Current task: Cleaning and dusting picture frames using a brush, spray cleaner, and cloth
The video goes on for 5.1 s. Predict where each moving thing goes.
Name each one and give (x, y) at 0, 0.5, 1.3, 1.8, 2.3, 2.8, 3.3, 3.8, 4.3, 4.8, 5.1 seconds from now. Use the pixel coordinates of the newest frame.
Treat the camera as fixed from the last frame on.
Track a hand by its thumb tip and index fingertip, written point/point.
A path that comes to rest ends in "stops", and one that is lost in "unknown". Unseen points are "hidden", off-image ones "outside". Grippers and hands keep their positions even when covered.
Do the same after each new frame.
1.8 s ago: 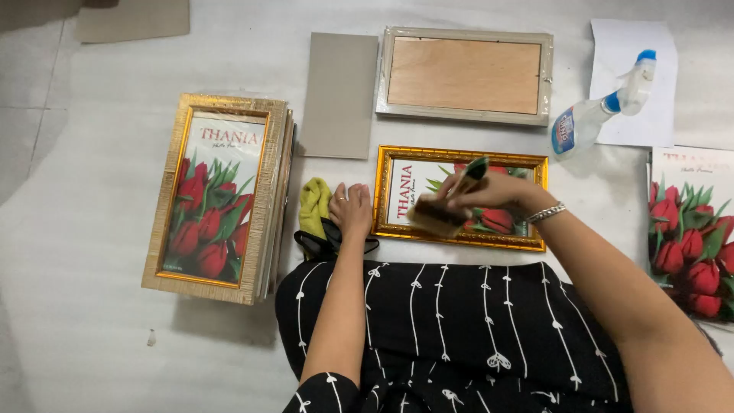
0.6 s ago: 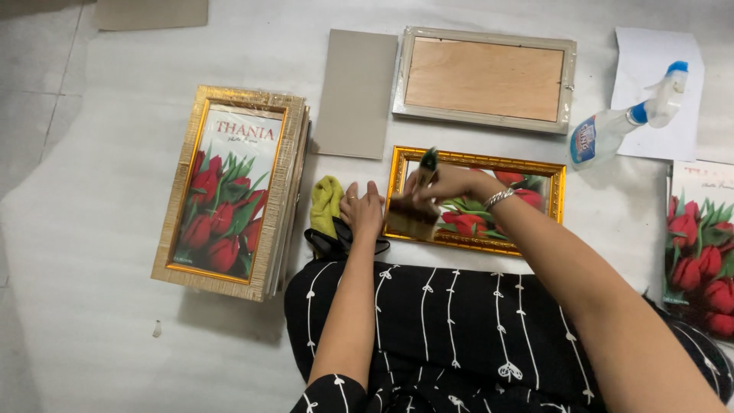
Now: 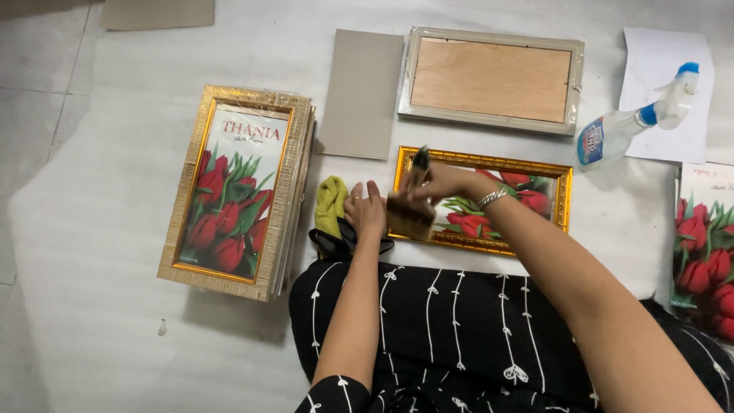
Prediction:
wide wooden paintbrush: (414, 200) (424, 146) (509, 186) (424, 179) (594, 215) (421, 214) (498, 220) (556, 233) (525, 221) (487, 204) (503, 156)
left hand: (371, 174)/(363, 180) (369, 175)/(373, 186) (370, 179)/(376, 193) (370, 176)/(366, 182) (369, 183)/(387, 213) (370, 175)/(361, 179) (367, 180)/(386, 202) (367, 182)/(384, 210) (369, 180)/(387, 200) (368, 179)/(383, 197) (369, 176)/(365, 182)
right hand: (408, 200)/(403, 195) (418, 144)/(421, 131) (499, 189)/(511, 171) (416, 179)/(424, 171) (576, 219)/(580, 214) (413, 225)/(411, 212) (497, 227)/(494, 211) (560, 238)/(552, 225) (530, 221)/(520, 217) (485, 207)/(477, 200) (498, 161)/(497, 155)

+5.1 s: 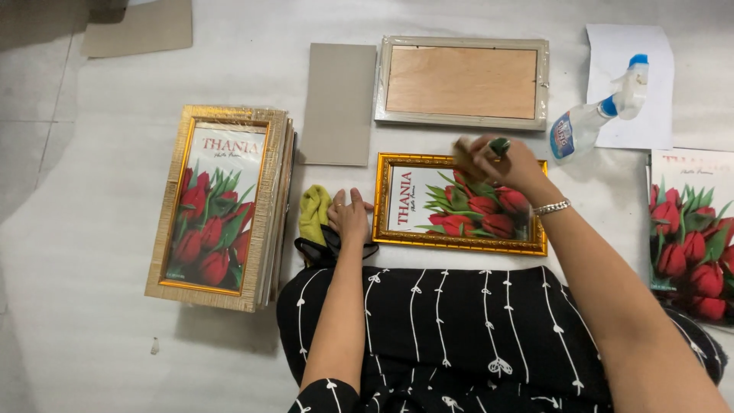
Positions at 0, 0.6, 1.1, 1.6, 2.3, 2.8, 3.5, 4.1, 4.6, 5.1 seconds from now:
wide wooden paintbrush: (481, 155) (438, 139) (417, 133) (409, 156) (479, 200) (449, 202) (570, 209) (543, 221) (492, 208) (459, 199)
left hand: (354, 184)/(353, 189) (353, 182)/(361, 193) (354, 185)/(372, 201) (348, 188)/(350, 188) (350, 236)/(365, 215) (351, 272)/(367, 249) (321, 262)/(342, 239) (349, 199)/(352, 197) (382, 202)/(372, 214) (373, 196)/(373, 206)
right hand: (476, 160)/(475, 155) (438, 154)/(433, 143) (418, 144)/(414, 136) (402, 157)/(408, 147) (475, 195)/(476, 180) (440, 193)/(449, 180) (557, 181)/(563, 166) (539, 205)/(537, 191) (487, 196)/(484, 186) (454, 190)/(457, 182)

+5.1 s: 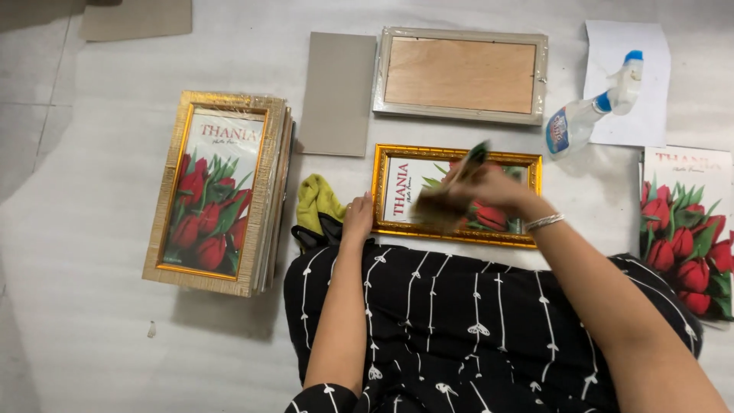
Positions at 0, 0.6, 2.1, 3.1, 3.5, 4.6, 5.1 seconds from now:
wide wooden paintbrush: (451, 194) (403, 196) (597, 189) stops
clear spray bottle with blue nozzle: (588, 112) (588, 112) (588, 112) (595, 229) (498, 212) (593, 109) (595, 108)
left hand: (368, 191)/(368, 200) (362, 188)/(370, 199) (357, 191)/(360, 199) (359, 190)/(361, 198) (361, 187)/(361, 195) (358, 190)/(361, 199) (341, 201)/(304, 188)
right hand: (447, 186)/(451, 178) (398, 189)/(399, 181) (577, 137)/(605, 118) (528, 195)/(552, 208) (457, 189)/(470, 188) (592, 103)/(621, 85) (538, 173)/(543, 154)

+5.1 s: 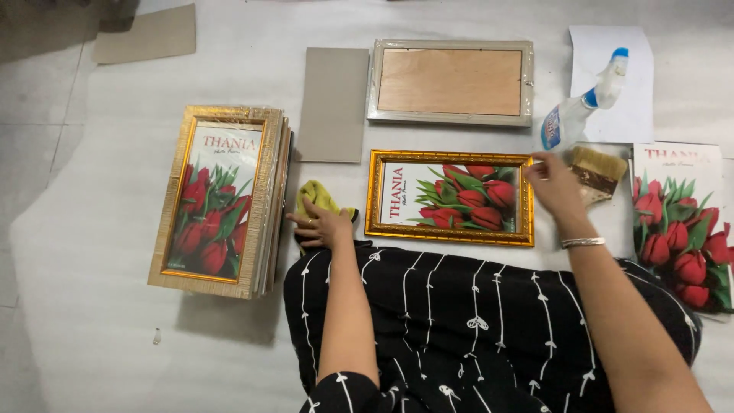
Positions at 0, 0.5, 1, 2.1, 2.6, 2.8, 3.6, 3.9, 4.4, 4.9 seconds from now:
yellow-green cloth with black trim: (320, 209) (378, 206) (402, 210) (430, 193) (413, 193) (389, 180) (441, 180) (388, 179) (508, 185) (387, 181)
left hand: (339, 209)/(303, 197) (382, 217)/(356, 202) (356, 205)/(354, 202) (360, 197)/(329, 190) stops
right hand: (527, 175)/(531, 158) (411, 200)/(413, 185) (402, 227)/(396, 213) (432, 206)/(427, 195) (405, 202)/(408, 186) (376, 190)/(380, 174) (430, 187)/(440, 172) (382, 188)/(383, 173) (496, 193)/(507, 178) (379, 192)/(382, 176)

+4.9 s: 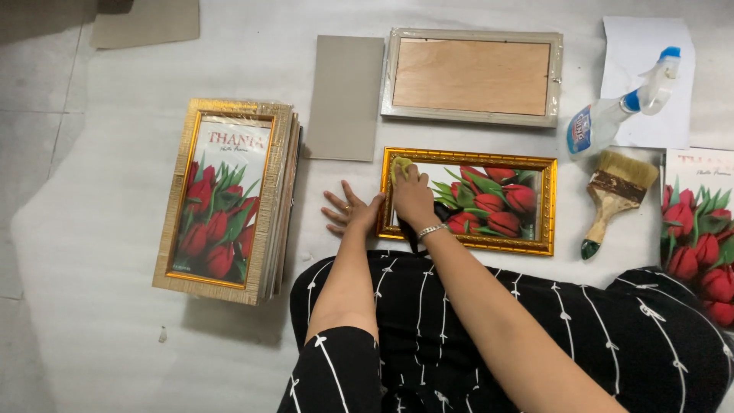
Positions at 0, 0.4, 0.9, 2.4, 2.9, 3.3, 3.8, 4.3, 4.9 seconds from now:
yellow-green cloth with black trim: (404, 177) (533, 197) (410, 190) (532, 225) (401, 212) (491, 192) (415, 192) (473, 177) (446, 177)
right hand: (396, 188)/(398, 171) (520, 209)/(523, 194) (413, 202)/(409, 187) (542, 224)/(527, 229) (412, 215)/(402, 215) (486, 208)/(488, 192) (412, 205)/(412, 186) (467, 189)/(472, 174) (437, 188)/(442, 169)

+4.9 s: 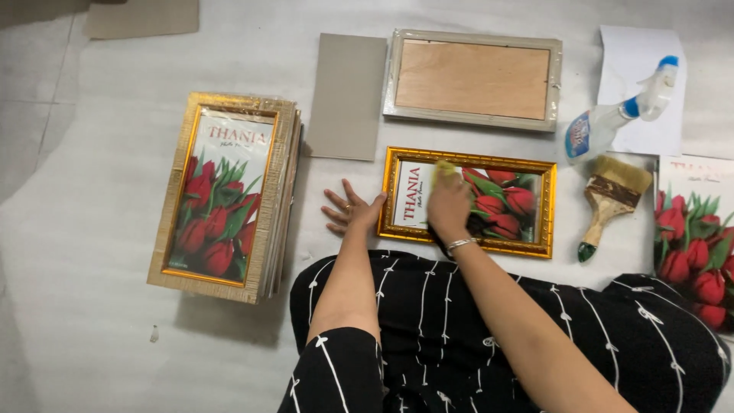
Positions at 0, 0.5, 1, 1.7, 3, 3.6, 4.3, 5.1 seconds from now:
yellow-green cloth with black trim: (445, 178) (403, 211) (414, 172) (443, 209) (491, 228) (508, 218) (518, 209) (506, 199)
right hand: (436, 188)/(442, 170) (406, 220)/(399, 212) (414, 182)/(408, 177) (452, 213)/(438, 210) (507, 229)/(490, 223) (519, 220)/(508, 209) (519, 210)/(525, 199) (513, 212)/(504, 199)

